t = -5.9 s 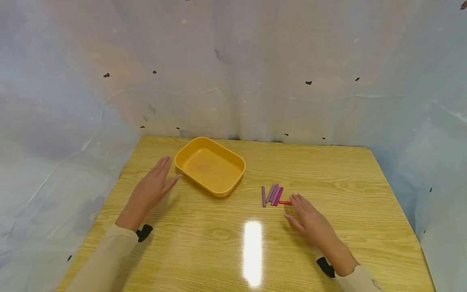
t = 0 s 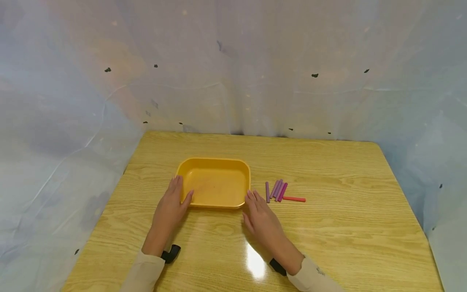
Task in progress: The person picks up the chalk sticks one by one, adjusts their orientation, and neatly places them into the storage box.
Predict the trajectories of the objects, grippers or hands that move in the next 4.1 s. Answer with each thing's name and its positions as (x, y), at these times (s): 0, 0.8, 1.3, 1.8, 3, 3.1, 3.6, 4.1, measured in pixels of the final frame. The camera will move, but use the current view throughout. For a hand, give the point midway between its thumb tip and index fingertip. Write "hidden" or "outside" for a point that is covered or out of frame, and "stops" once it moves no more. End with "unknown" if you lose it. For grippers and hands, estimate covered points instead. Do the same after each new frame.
right hand: (242, 206) (253, 205) (290, 199) (290, 202) (290, 203) (291, 203) (292, 196) (285, 195)

